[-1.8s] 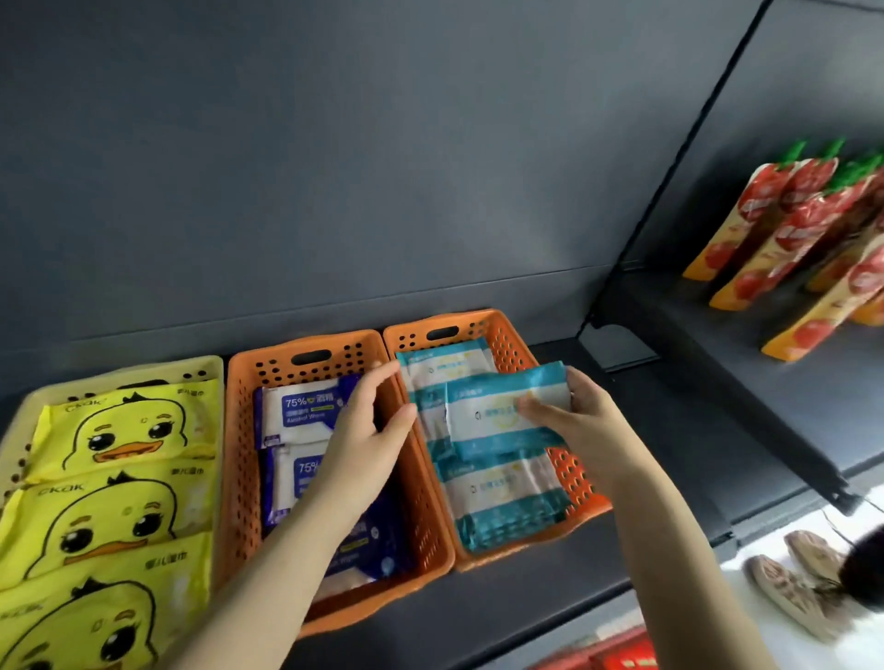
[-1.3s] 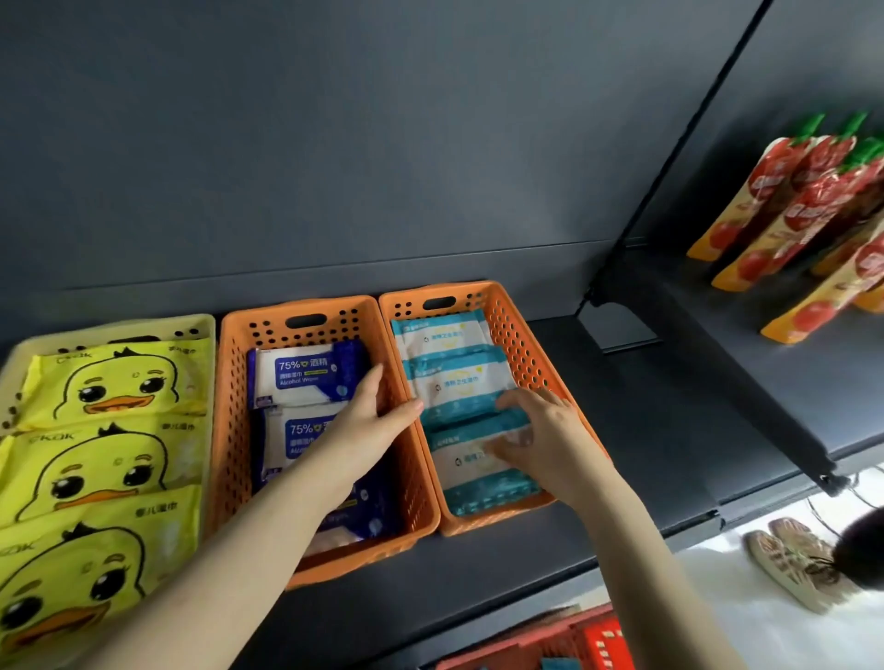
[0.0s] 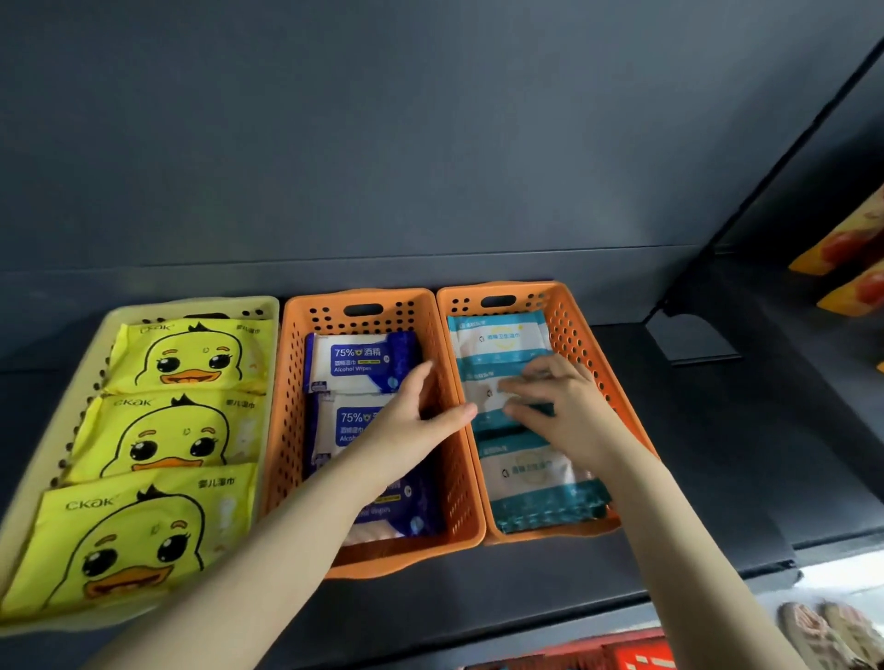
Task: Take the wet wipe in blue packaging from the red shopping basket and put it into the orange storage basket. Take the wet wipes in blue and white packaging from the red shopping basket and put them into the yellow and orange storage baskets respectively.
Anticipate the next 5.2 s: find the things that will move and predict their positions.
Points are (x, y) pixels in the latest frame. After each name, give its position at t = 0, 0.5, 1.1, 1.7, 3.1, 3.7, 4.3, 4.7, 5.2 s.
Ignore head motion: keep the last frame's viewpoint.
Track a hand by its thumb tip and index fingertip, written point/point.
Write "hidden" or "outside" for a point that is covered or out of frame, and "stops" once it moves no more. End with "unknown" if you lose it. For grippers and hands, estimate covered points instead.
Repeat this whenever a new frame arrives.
blue and white alcohol wipes pack: hidden hidden outside outside outside outside outside outside (412, 456)
teal and white wet wipe pack: hidden hidden outside outside outside outside outside outside (167, 467)
left hand: (477, 400)/(436, 349) (345, 590)/(359, 523) outside outside outside outside outside outside (145, 438)/(214, 429)
right hand: (510, 404)/(500, 380) (495, 644)/(510, 587) outside outside outside outside outside outside (438, 435)/(449, 429)

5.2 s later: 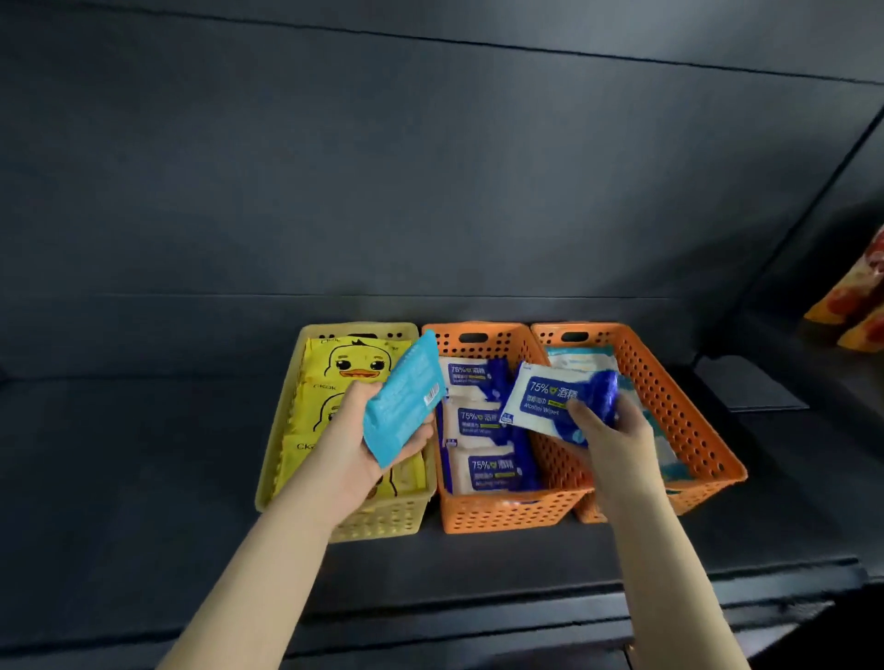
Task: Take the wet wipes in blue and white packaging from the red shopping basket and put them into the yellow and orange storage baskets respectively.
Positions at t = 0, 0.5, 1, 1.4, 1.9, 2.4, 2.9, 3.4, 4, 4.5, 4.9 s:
blue and white alcohol wipes pack: (559, 402) (477, 410) (471, 412) (480, 422) stops
teal and white wet wipe pack: (405, 399) (400, 343) (402, 329) (457, 386) (459, 370) (575, 373) (582, 353) (568, 360) (583, 359) stops
left hand: (385, 384)/(414, 389) (389, 343)/(396, 345) (403, 357)/(391, 333) (449, 422)/(451, 349) (423, 352)/(431, 358) (535, 346)/(545, 349) (549, 372)/(537, 350) (546, 378)/(535, 355) (506, 409)/(513, 377) outside outside
right hand: (570, 396)/(581, 388) (488, 403)/(493, 390) (473, 388)/(495, 362) (484, 368)/(470, 364) (507, 346)/(486, 358) (615, 353)/(600, 367) (593, 337)/(594, 339) (575, 357)/(577, 342) (605, 425)/(611, 397) outside outside

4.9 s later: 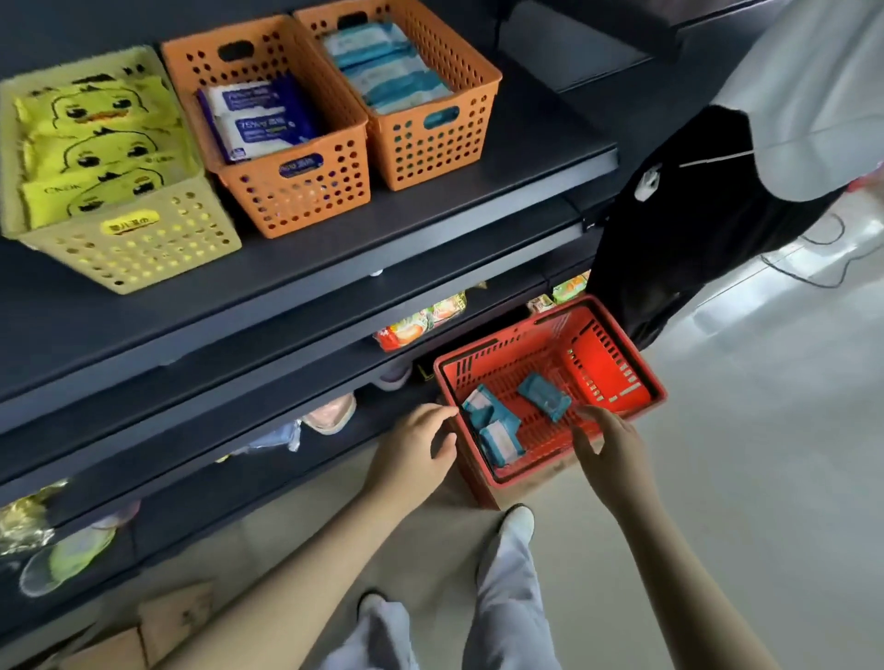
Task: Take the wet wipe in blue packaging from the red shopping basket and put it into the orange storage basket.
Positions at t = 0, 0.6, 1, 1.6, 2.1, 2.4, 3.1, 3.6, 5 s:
teal and white wet wipe pack: (544, 397) (544, 397) (539, 395) (554, 373) (561, 277) (431, 233) (287, 101) (384, 23) (372, 64)
teal and white wet wipe pack: (500, 442) (500, 442) (505, 438) (516, 375) (465, 313) (271, 302) (75, 155) (232, 41) outside
left hand: (451, 435)/(455, 411) (509, 416)/(502, 406) (500, 433)/(492, 424) (495, 365)/(498, 362) (438, 289)/(441, 278) (247, 274)/(247, 244) (61, 136)/(18, 107) (196, 30)/(203, 39) (241, 32)/(254, 28)
right hand: (576, 438)/(576, 417) (551, 394)/(558, 381) (544, 400)/(554, 386) (550, 376)/(554, 372) (557, 267)/(546, 257) (421, 183)/(377, 209) (297, 143)/(301, 107) outside/(406, 1) outside

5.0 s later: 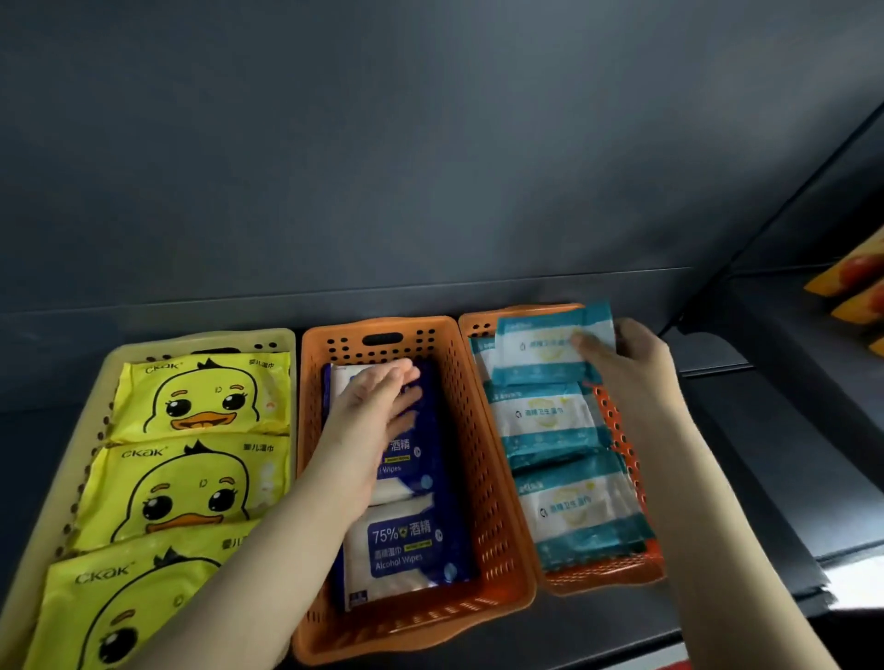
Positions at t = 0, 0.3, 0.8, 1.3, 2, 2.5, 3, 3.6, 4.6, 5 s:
teal and white wet wipe pack: (554, 345) (523, 355) stops
left hand: (400, 371)/(416, 361) (387, 364)/(382, 329) (393, 383)/(363, 340) outside outside outside outside outside outside outside
right hand: (575, 332)/(581, 339) (531, 348)/(557, 315) (521, 361)/(535, 322) outside outside outside outside outside outside outside

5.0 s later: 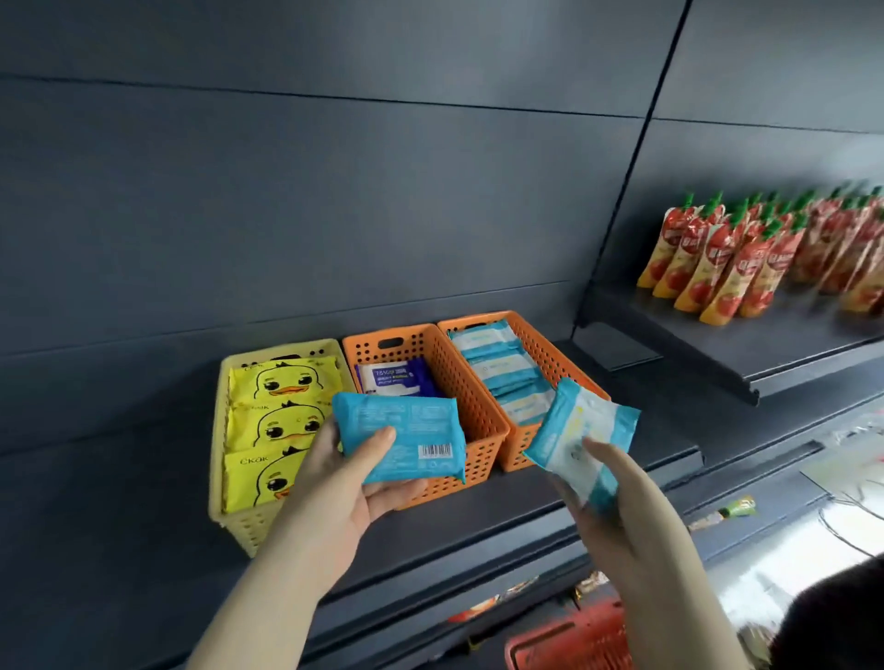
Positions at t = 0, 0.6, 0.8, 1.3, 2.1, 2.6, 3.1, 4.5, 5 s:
teal and white wet wipe pack: (583, 442) (561, 367) (539, 374) (523, 398) stops
teal and white wet wipe pack: (399, 437) (408, 372) (431, 358) (445, 356) (483, 340) (492, 325) (475, 336) stops
left hand: (394, 432)/(389, 404) (406, 370)/(400, 357) (424, 351)/(420, 347) (411, 332)/(428, 341) (454, 345)/(449, 322) (449, 336)/(433, 322) (455, 346)/(435, 330) (445, 361)/(430, 340) (423, 550)/(433, 503)
right hand: (575, 439)/(567, 421) (566, 366)/(585, 364) (542, 377)/(563, 344) (528, 401)/(527, 373) (500, 338)/(514, 325) (511, 316)/(518, 300) (471, 336)/(480, 313) (487, 360)/(481, 339) (553, 544)/(549, 513)

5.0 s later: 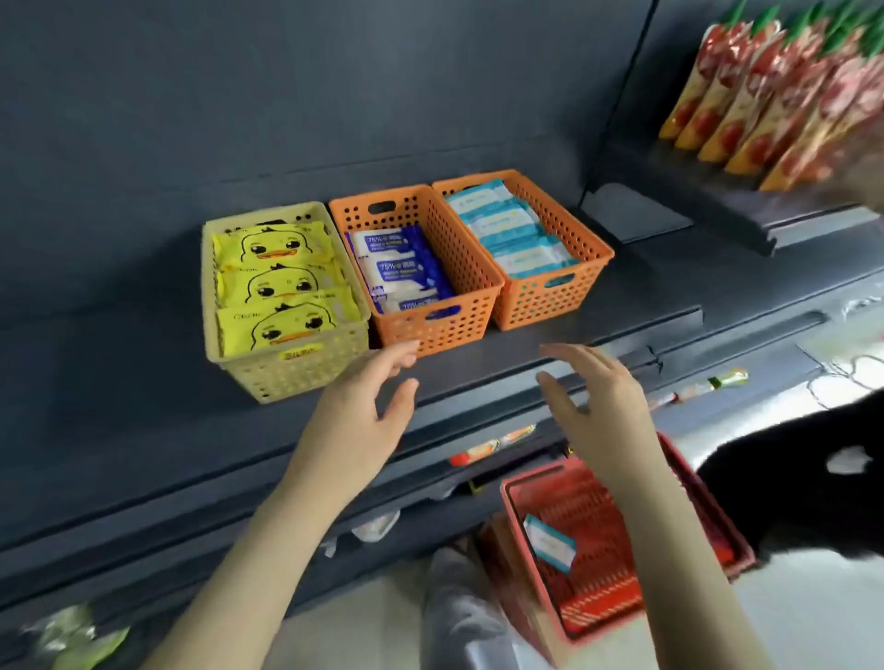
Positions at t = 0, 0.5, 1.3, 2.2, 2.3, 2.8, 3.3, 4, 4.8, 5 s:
teal and white wet wipe pack: (550, 543) (550, 543) (549, 543) (630, 488) (648, 471) (568, 341) (544, 211) (528, 264) (525, 271) (525, 271)
left hand: (413, 381)/(423, 340) (533, 596)/(541, 562) (522, 525)/(514, 523) (539, 488)/(550, 509) (566, 465)/(580, 480) (505, 355)/(506, 366) (483, 232)/(486, 233) (507, 219)/(508, 211) (505, 204)/(508, 196) (498, 209)/(504, 200)
right hand: (542, 379)/(540, 352) (669, 626)/(661, 603) (562, 551)/(569, 538) (648, 473)/(638, 478) (675, 452)/(656, 460) (618, 298)/(585, 330) (586, 201)/(572, 199) (537, 249)/(546, 221) (515, 241)/(507, 216) (515, 243)/(506, 217)

